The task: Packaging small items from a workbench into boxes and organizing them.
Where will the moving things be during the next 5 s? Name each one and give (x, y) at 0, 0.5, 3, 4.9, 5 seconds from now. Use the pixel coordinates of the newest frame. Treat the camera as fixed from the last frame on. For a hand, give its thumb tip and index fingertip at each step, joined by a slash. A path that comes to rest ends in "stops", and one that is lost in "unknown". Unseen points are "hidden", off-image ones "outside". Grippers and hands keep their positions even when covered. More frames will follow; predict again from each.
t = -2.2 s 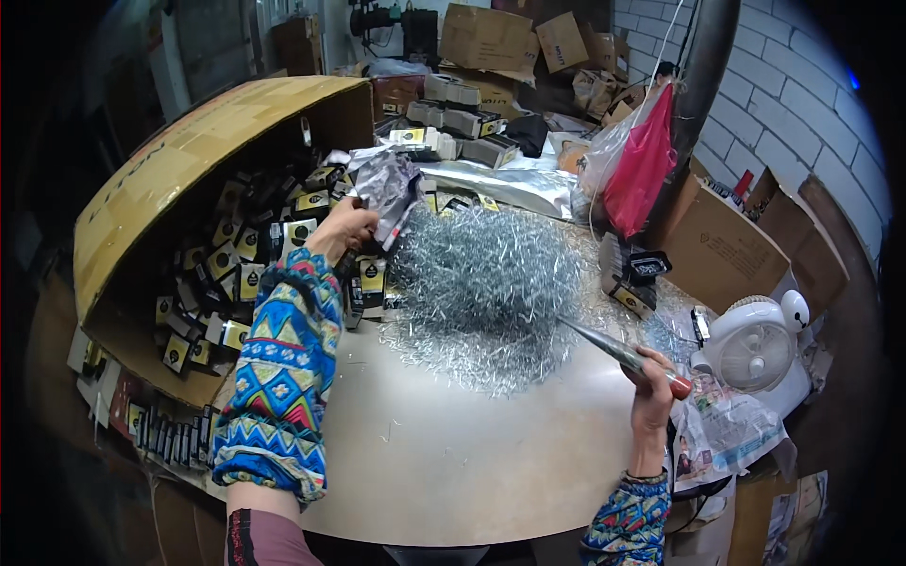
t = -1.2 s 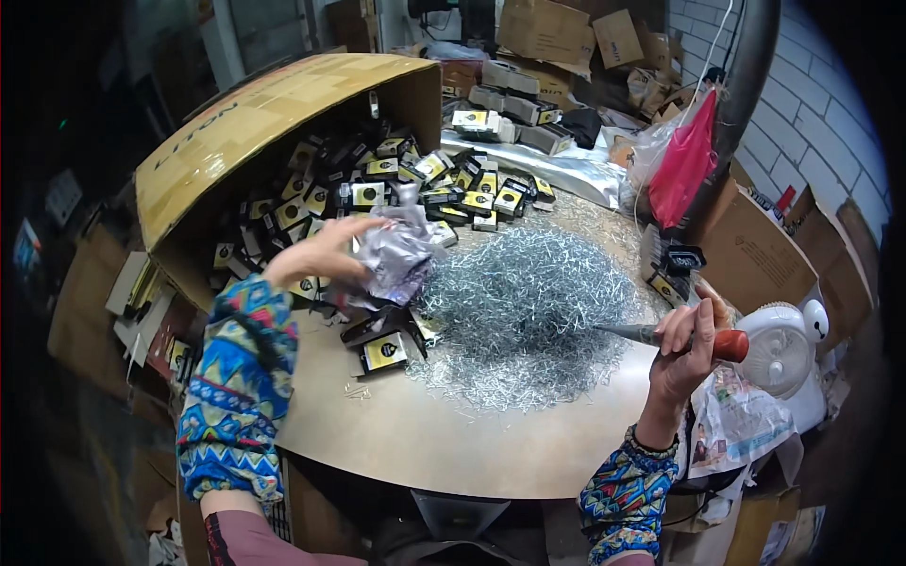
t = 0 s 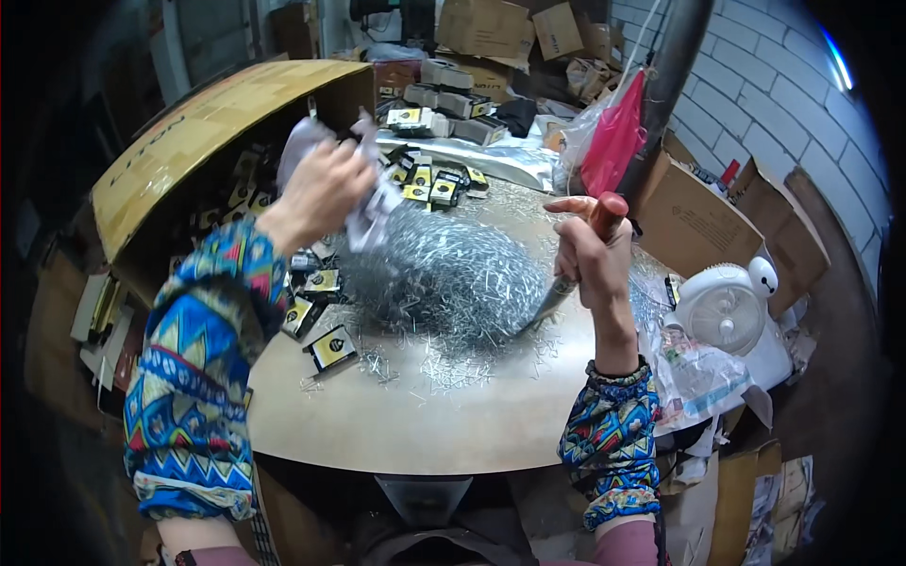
crumpled grey-purple paper: (347, 181) hidden (344, 61) (380, 215) (380, 215)
metal hook tool with red handle end: (573, 269) (600, 259) (621, 159) (542, 305) (542, 305)
tangled clump of small metal hooks: (446, 276) (458, 81) (462, 129) (492, 213) (492, 213)
small black and yellow box: (331, 348) (331, 348) hidden (343, 443) (343, 453)
left hand: (351, 186)/(360, 170) (448, 42)/(462, 17) (366, 39)/(337, 37) (335, 433)/(342, 425) (339, 442)/(345, 434)
right hand: (559, 220)/(545, 209) (636, 218)/(632, 193) (663, 112)/(680, 109) (457, 405)/(455, 375) (457, 407)/(454, 377)

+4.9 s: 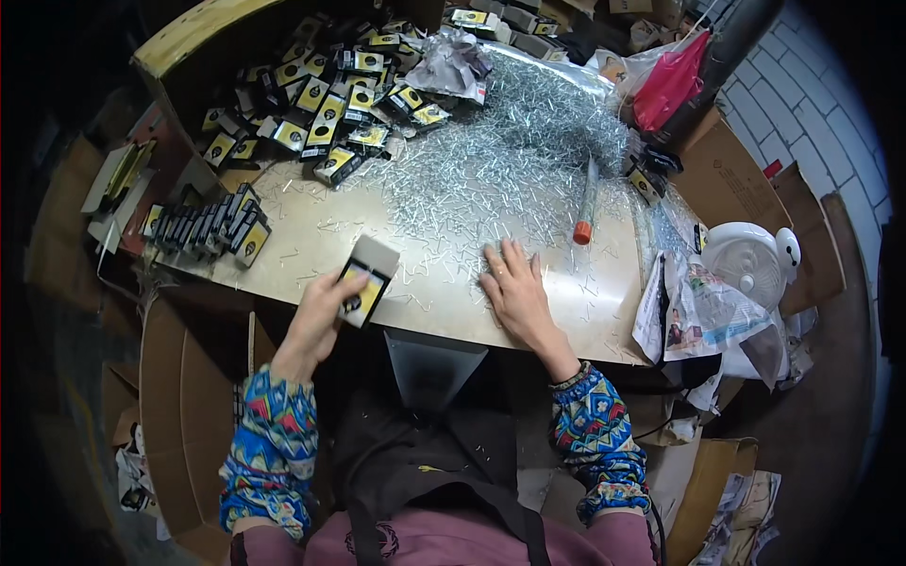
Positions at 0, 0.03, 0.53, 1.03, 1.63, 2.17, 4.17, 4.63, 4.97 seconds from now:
small black and yellow box: (362, 290) (360, 301) (398, 423) (420, 435) (417, 421) (409, 408) (434, 364) (429, 369) (420, 366)
left hand: (357, 279)/(364, 275) (359, 289)/(366, 285) (390, 408)/(395, 402) (417, 418)/(417, 407) (431, 426)/(408, 401) (427, 417)/(397, 378) outside/(255, 537) (438, 387)/(413, 348) (438, 376)/(406, 334)
right hand: (488, 278)/(492, 247) (487, 280)/(490, 249) (436, 291)/(436, 258) (438, 375)/(419, 345) (433, 431)/(411, 408) (449, 401)/(438, 380) (490, 342)/(484, 329) (433, 365)/(442, 315) (442, 370)/(442, 348)

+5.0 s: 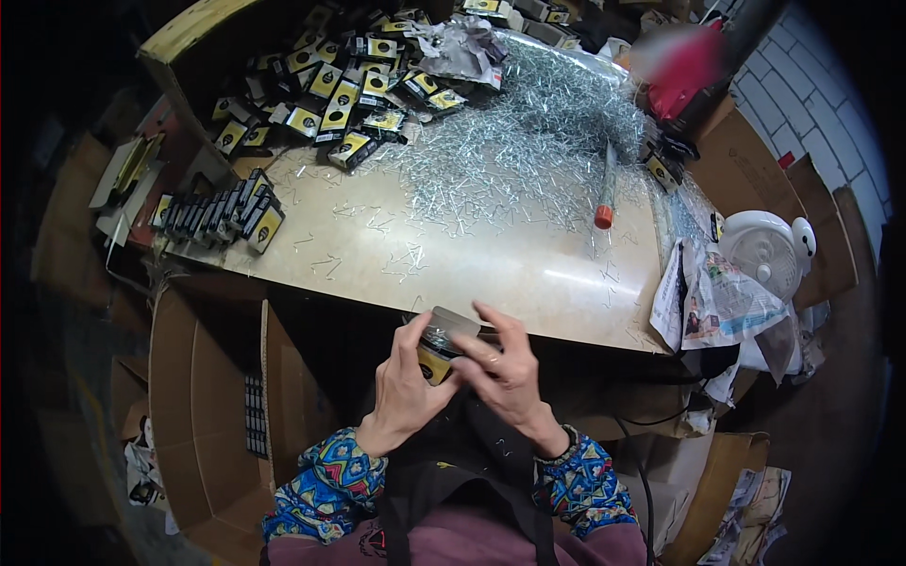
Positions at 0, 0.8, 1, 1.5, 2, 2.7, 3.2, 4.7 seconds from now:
small black and yellow box: (437, 354) (441, 356) (442, 356) (442, 353) (439, 346) (260, 220) (272, 228) (272, 228)
small black and yellow box: (353, 149) (353, 149) (353, 149) (353, 149) (353, 149) (353, 149) (375, 166) (436, 418)
left hand: (457, 363)/(425, 320) (460, 370)/(430, 327) (458, 366)/(433, 326) (454, 367)/(431, 326) (455, 353)/(428, 321) (327, 202)/(311, 185) (371, 177)/(356, 151) (436, 399)/(440, 395)
right hand: (462, 357)/(462, 334) (454, 352)/(451, 338) (451, 363)/(445, 345) (454, 352)/(453, 334) (455, 357)/(448, 340) (440, 261)/(435, 237) (501, 249)/(504, 222) (415, 279)/(414, 239)

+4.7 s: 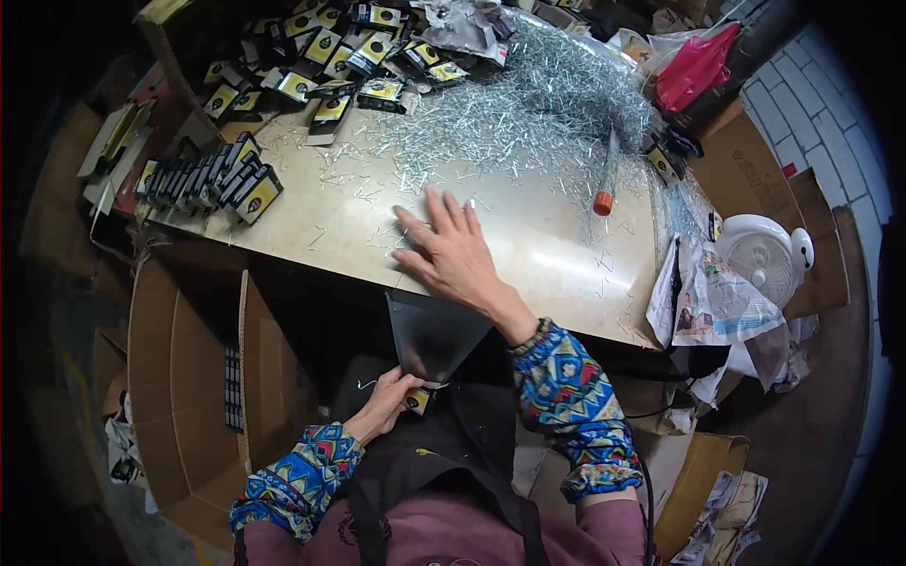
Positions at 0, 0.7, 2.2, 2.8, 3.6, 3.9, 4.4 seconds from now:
small black and yellow box: (418, 399) (417, 403) (407, 345) (424, 341) (434, 344) (433, 339) (426, 337)
left hand: (418, 379)/(422, 375) (431, 393)/(423, 375) (431, 365)/(383, 307) (442, 361)/(400, 302) (445, 354)/(423, 311) (441, 347)/(421, 309) (437, 345)/(416, 318)
right hand: (403, 252)/(405, 211) (460, 347)/(433, 323) (442, 347)/(442, 333) (443, 336)/(442, 322) (438, 355)/(439, 329) (441, 350)/(438, 329) (433, 349)/(434, 334)

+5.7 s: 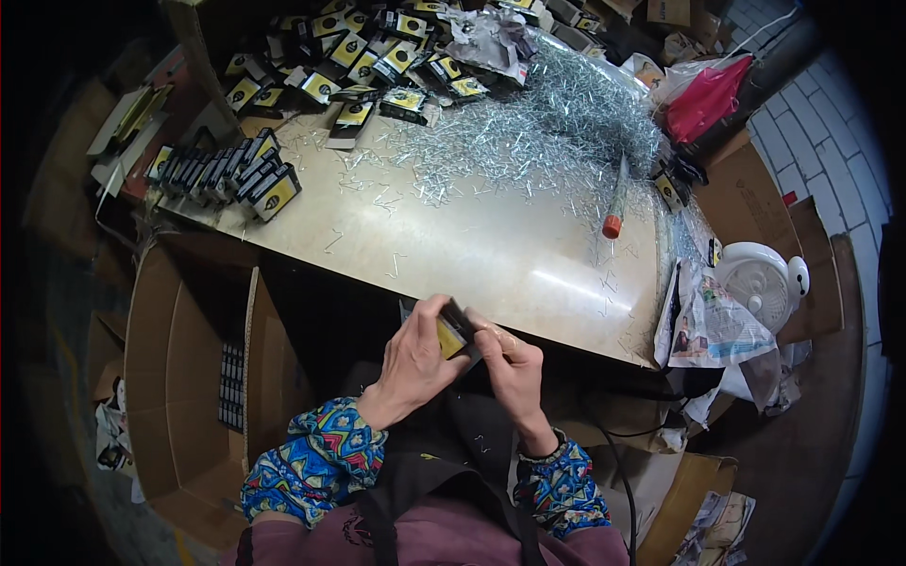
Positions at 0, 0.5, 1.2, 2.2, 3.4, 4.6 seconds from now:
small black and yellow box: (453, 331) (454, 336) (501, 273) (295, 191) stops
small black and yellow box: (351, 119) (351, 119) (351, 119) (367, 131) (349, 362) (416, 402)
left hand: (465, 352)/(444, 296) (457, 351)/(443, 310) (456, 322)/(439, 280) (352, 142)/(372, 117) (340, 336)/(351, 328) (428, 416)/(408, 380)
right hand: (474, 336)/(474, 315) (468, 335)/(466, 323) (532, 289)/(533, 267) (506, 211)/(510, 190) (481, 236)/(494, 200) (435, 406)/(417, 384)

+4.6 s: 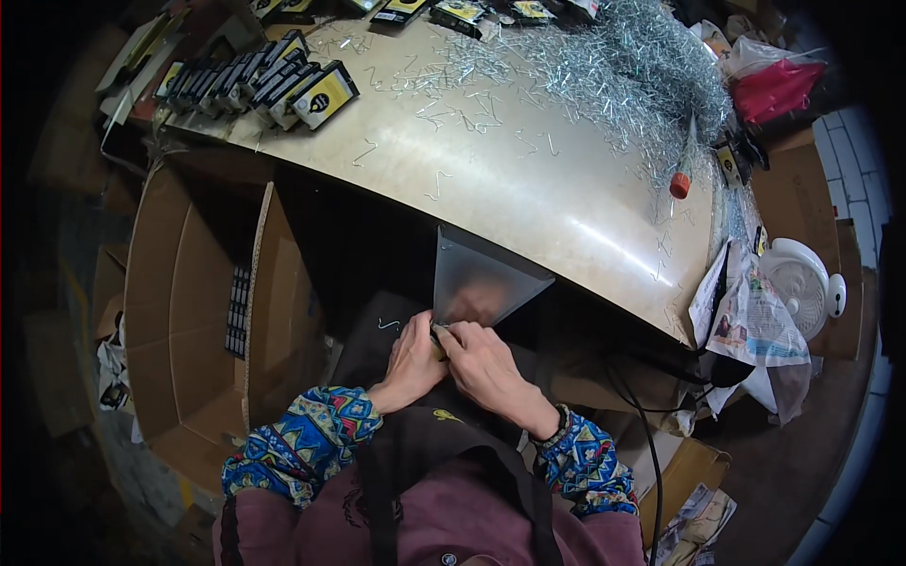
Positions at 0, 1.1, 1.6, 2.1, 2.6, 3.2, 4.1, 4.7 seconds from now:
small black and yellow box: (439, 342) (453, 305) (461, 292) (489, 272) (483, 273) (482, 281) (549, 211) (512, 224)
left hand: (449, 358)/(432, 316) (467, 318)/(452, 271) (469, 305)/(453, 260) (489, 305)/(478, 227) (490, 292)/(473, 232) (484, 291)/(472, 246) (492, 260)/(482, 210) (513, 253)/(503, 187)
right hand: (460, 349)/(444, 323) (465, 317)/(465, 289) (472, 305)/(475, 280) (521, 259)/(517, 245) (497, 285)/(499, 255) (498, 277)/(497, 261) (575, 218)/(578, 197) (529, 247)/(535, 225)

